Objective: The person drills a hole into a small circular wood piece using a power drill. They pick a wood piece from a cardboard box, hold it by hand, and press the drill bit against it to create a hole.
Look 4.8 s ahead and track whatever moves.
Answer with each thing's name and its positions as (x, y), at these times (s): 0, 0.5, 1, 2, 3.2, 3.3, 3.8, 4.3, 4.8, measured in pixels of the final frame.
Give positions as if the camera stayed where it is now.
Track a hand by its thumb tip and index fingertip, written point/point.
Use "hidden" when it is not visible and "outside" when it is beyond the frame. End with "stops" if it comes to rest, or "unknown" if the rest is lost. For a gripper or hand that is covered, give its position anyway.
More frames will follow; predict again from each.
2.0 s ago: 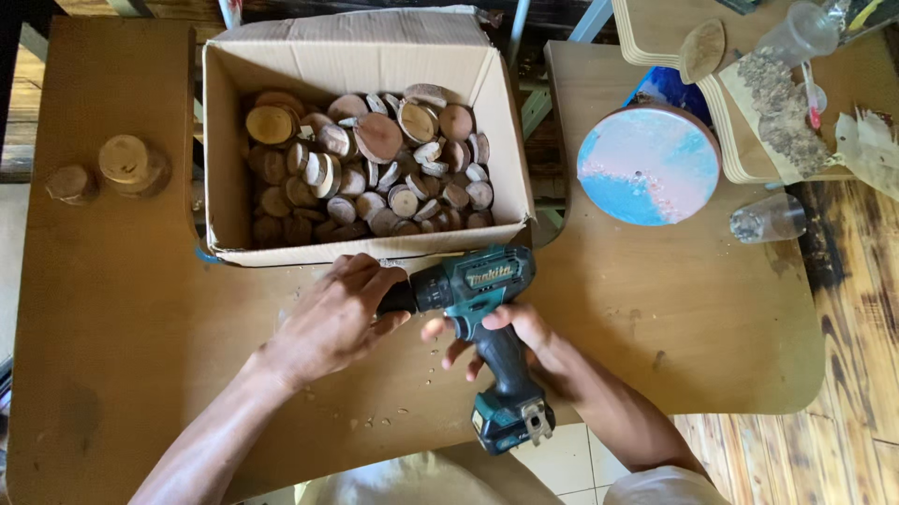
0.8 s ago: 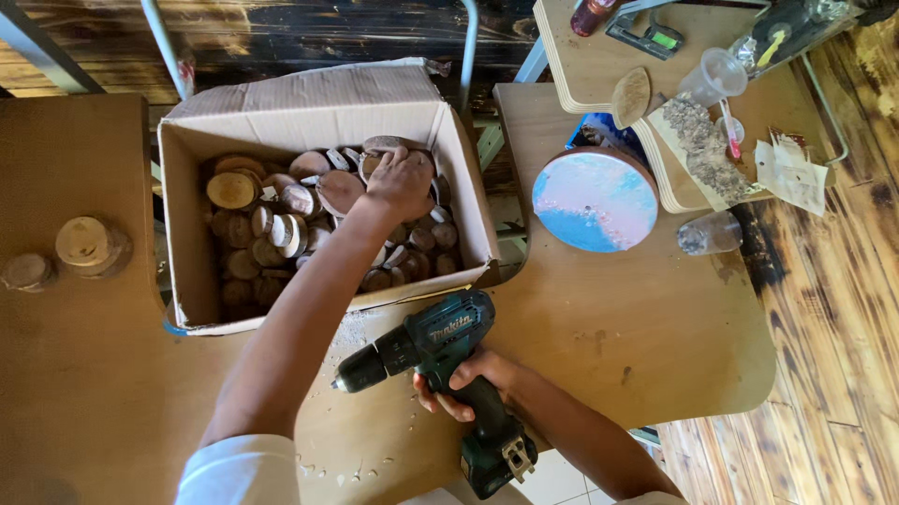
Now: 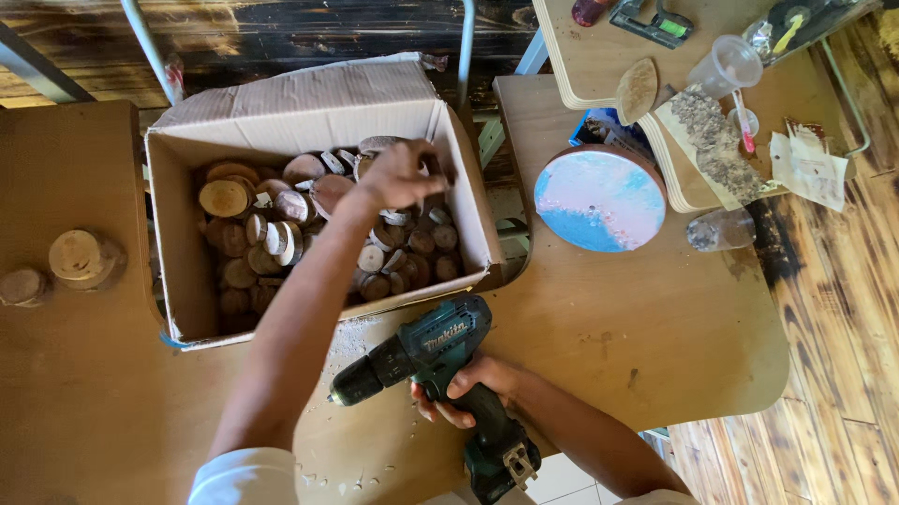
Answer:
teal and black Makita cordless drill: (442, 368) (446, 370) (448, 374) (496, 363) (485, 341) (489, 340) (484, 353) (485, 353) (475, 362)
round wood slice with bark edge: (434, 168) (382, 255) (349, 351) (304, 367) (306, 330) (301, 328) (320, 326) (324, 337) (320, 340)
left hand: (449, 187)/(439, 152) (336, 269)/(392, 215) (308, 350)/(372, 287) (276, 376)/(318, 322) (322, 361)/(301, 307) (318, 338)/(300, 297) (325, 350)/(311, 311) (307, 360)/(311, 329) (312, 370)/(326, 314)
right hand: (453, 391)/(417, 396) (457, 396)/(418, 396) (461, 395)/(425, 398) (507, 393)/(461, 371) (498, 372)/(454, 346) (502, 370)/(458, 344) (498, 384)/(454, 357) (497, 386)/(453, 357) (486, 386)/(440, 372)

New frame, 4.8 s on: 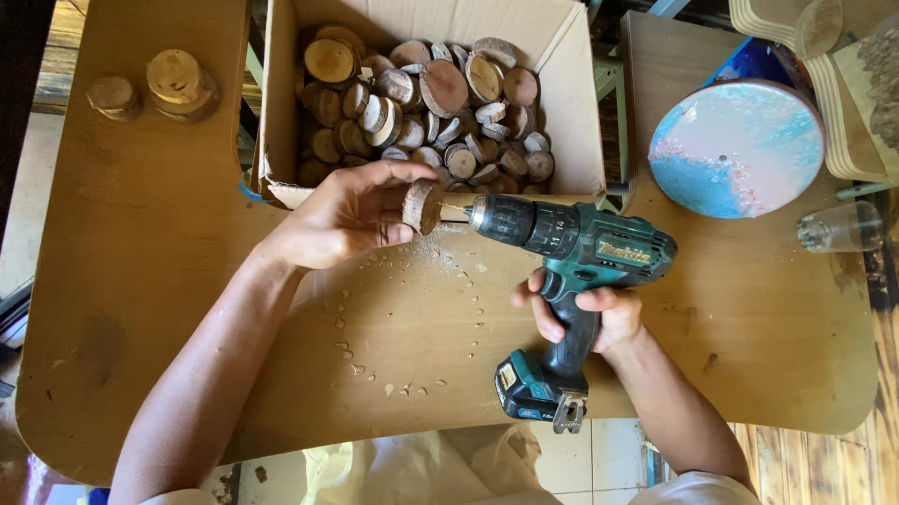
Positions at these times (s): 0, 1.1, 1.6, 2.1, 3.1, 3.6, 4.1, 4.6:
left hand: (407, 237)/(435, 179) (424, 242)/(444, 177) (422, 239)/(437, 175) (423, 241)/(447, 184) (421, 230)/(450, 184) (417, 234)/(444, 180) (410, 261)/(429, 202) (413, 258)/(425, 198)
right hand: (586, 305)/(531, 284) (597, 308)/(552, 287) (597, 311)/(553, 287) (596, 310)/(552, 286) (594, 312)/(551, 288) (595, 311)/(550, 289) (583, 296)/(546, 288) (581, 289)/(545, 276)

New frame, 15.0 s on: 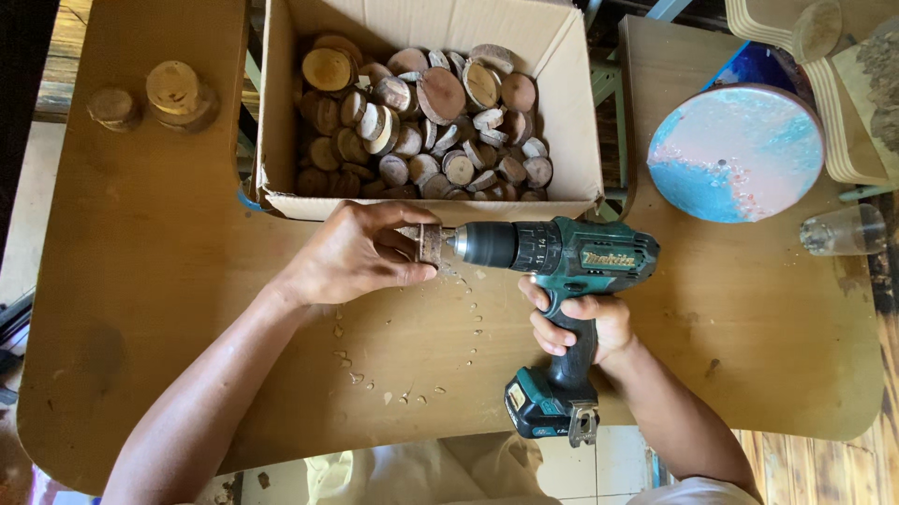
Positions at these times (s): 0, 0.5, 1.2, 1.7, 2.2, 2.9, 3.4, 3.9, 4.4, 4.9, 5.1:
round wood slice with bark edge: (430, 245) (430, 245) (418, 244) (396, 222) (411, 237) (415, 237) (419, 231) (422, 235) (433, 241) stops
left hand: (429, 278)/(438, 222) (428, 276)/(435, 223) (419, 278)/(422, 225) (415, 247)/(403, 217) (438, 249)/(433, 233) (435, 251)/(424, 242) (430, 249)/(407, 220) (433, 249)/(408, 231) (449, 256)/(420, 240) (450, 255)/(419, 239) (445, 250)/(414, 240)

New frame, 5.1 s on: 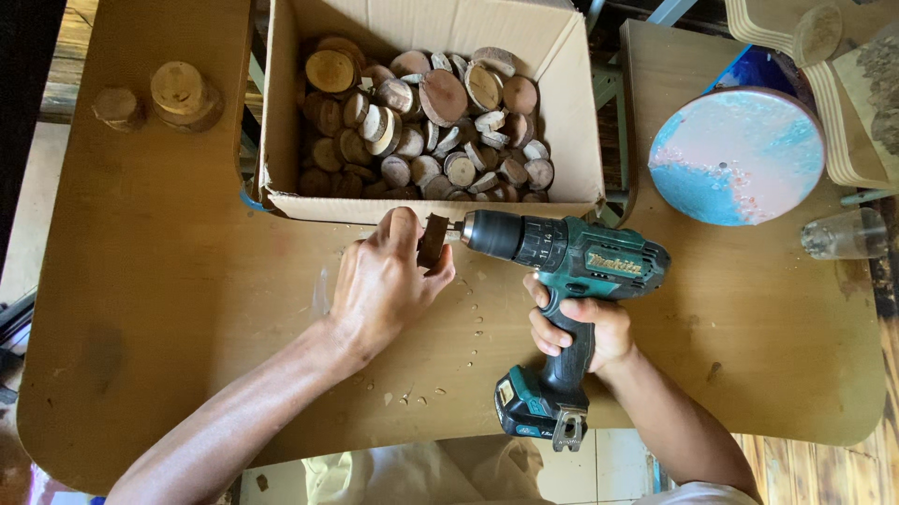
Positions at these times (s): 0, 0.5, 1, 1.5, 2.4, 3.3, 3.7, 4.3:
teal and black Makita cordless drill: (570, 288) (569, 288) (565, 288) (567, 292) (559, 286) (551, 291) (532, 299) (522, 299)
round wood slice with bark edge: (433, 241) (425, 240) (418, 236) (414, 236) (381, 197) (384, 224) (306, 176) (108, 54)
left hand: (447, 249)/(416, 239) (434, 245)/(408, 237) (421, 244)/(398, 229) (422, 244)/(390, 221) (402, 204)/(382, 165) (373, 184)/(388, 193) (344, 204)/(323, 149) (168, 89)/(106, 43)
right hand: (570, 306)/(546, 296) (568, 302)/(541, 295) (567, 305)/(532, 293) (566, 311)/(536, 299) (560, 309)/(528, 291) (554, 309)/(513, 301) (542, 322)/(505, 312) (536, 319)/(504, 327)

